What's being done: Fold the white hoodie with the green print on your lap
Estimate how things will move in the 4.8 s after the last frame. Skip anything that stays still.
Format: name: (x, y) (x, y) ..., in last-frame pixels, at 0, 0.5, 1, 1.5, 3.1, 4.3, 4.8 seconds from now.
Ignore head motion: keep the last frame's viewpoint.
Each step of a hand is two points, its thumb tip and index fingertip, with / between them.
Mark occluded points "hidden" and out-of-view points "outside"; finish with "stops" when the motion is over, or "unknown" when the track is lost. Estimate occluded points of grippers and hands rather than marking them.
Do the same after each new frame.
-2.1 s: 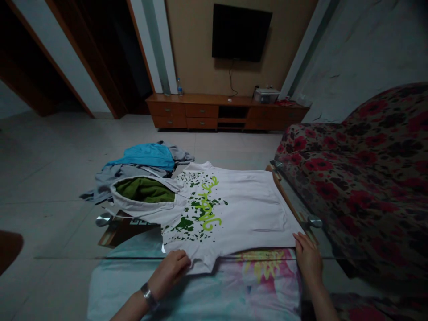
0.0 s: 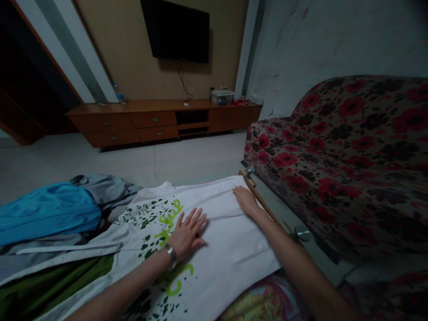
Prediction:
white hoodie with green print: (179, 243) (179, 243) (179, 243) (179, 243) (179, 243) (182, 269) (181, 307)
left hand: (204, 238)/(206, 217) (203, 301)/(213, 267) (207, 283)/(207, 253) outside/(217, 316) outside unknown
right hand: (234, 194)/(232, 189) (244, 208)/(242, 200) (259, 245)/(255, 231) (254, 273)/(249, 255) outside outside outside/(372, 314)

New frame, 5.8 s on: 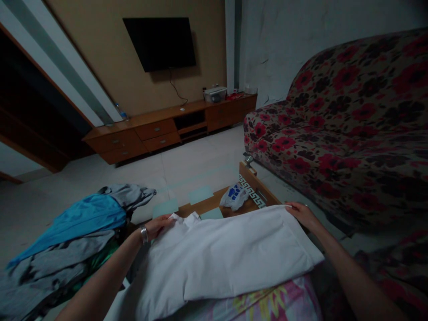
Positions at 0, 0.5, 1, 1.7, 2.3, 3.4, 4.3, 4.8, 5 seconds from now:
white hoodie with green print: (211, 256) (215, 257) (219, 253) (217, 256) (213, 232) (196, 259) (198, 284) (199, 281) (200, 278)
left hand: (175, 221)/(178, 222) (196, 224)/(202, 222) (196, 226)/(200, 225) (194, 231)/(188, 228) (200, 206)/(200, 202) (231, 272)/(227, 247) outside/(139, 320) (141, 314)/(142, 292) (160, 274)/(158, 265)
right hand: (287, 207)/(284, 207) (285, 210)/(284, 209) (290, 212)/(284, 208) (292, 206)/(289, 202) (269, 182)/(267, 178) (288, 215)/(283, 205) (175, 245)/(171, 233) (166, 243)/(164, 229) (168, 244)/(164, 234)

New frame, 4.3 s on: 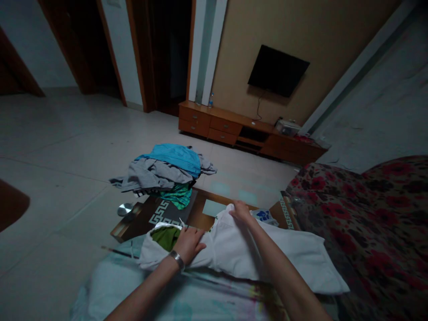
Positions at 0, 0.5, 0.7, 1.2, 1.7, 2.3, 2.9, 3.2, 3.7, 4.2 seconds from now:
white hoodie with green print: (234, 248) (239, 246) (239, 246) (240, 244) (243, 242) (243, 242) (246, 242) stops
left hand: (206, 245)/(206, 234) (207, 232)/(210, 221) (220, 221)/(220, 215) (221, 214)/(218, 216) (216, 209)/(213, 212) (216, 212)/(216, 210) (233, 206)/(238, 202) (232, 206)/(232, 200) (228, 198)/(231, 195) (231, 198)/(229, 198)
right hand: (231, 212)/(231, 203) (234, 206)/(232, 197) (237, 207)/(233, 200) (235, 199)/(233, 199) (249, 194)/(246, 200) (243, 213)/(245, 209) (246, 211)/(249, 210) (251, 209)/(251, 207) (249, 204)/(249, 203) (253, 209)/(253, 207)

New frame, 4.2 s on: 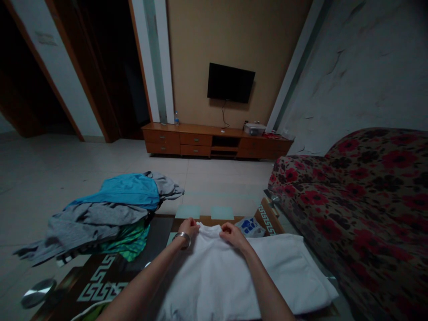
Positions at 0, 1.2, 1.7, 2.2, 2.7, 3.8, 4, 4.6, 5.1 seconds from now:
white hoodie with green print: (224, 275) (224, 272) (227, 271) (217, 278) (218, 283) (194, 295) (196, 292) (174, 306) (165, 315)
left hand: (197, 226)/(195, 228) (196, 223)/(194, 225) (197, 220)/(194, 221) (171, 267)/(171, 260) (160, 268)/(155, 271) outside outside outside outside
right hand: (221, 234)/(222, 232) (222, 227)/(220, 222) (200, 239)/(197, 231) (199, 245)/(197, 234) (198, 250)/(196, 238) (127, 308)/(126, 310) (133, 303)/(129, 302) outside outside

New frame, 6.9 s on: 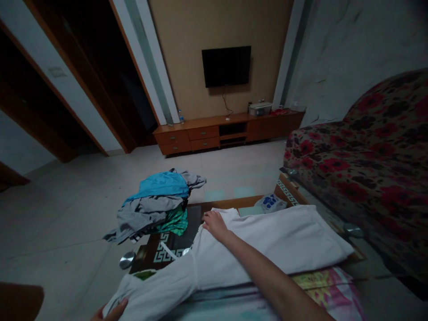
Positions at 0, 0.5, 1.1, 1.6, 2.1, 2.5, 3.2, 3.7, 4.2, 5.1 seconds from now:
right hand: (203, 224)/(203, 220) (197, 241)/(193, 235) (212, 213)/(214, 207) (219, 213)/(217, 210) (227, 237)/(225, 239) (245, 226)/(234, 212) (237, 215)/(232, 216) (235, 227)/(233, 229) (223, 242)/(219, 239) (195, 264)/(190, 251)

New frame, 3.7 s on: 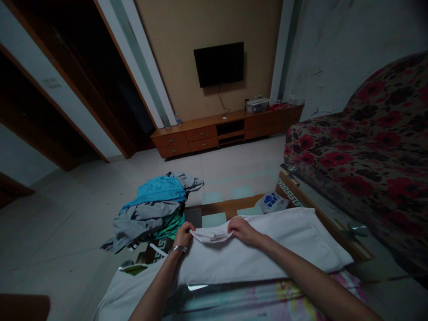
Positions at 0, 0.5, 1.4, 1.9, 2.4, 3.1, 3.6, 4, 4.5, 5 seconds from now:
white hoodie with green print: (231, 251) (227, 257) (229, 265) (254, 280) (262, 254) (258, 250) (258, 250) (258, 250) (258, 250) (253, 246)
left hand: (191, 235)/(193, 233) (189, 239)/(193, 239) (102, 307)/(104, 306) (189, 233)/(190, 228) (190, 249)/(192, 242) (190, 275)/(190, 262) (216, 243)/(219, 238) (247, 251)/(252, 246) (209, 231)/(209, 223) (245, 246)/(247, 231)
right hand: (231, 232)/(229, 235) (219, 249)/(215, 246) (191, 274)/(185, 260) (212, 252)/(207, 242) (260, 246)/(261, 234) (244, 250)/(240, 241) (277, 257)/(271, 248) (304, 259)/(296, 250) (317, 256)/(309, 249) (328, 243)/(321, 236)

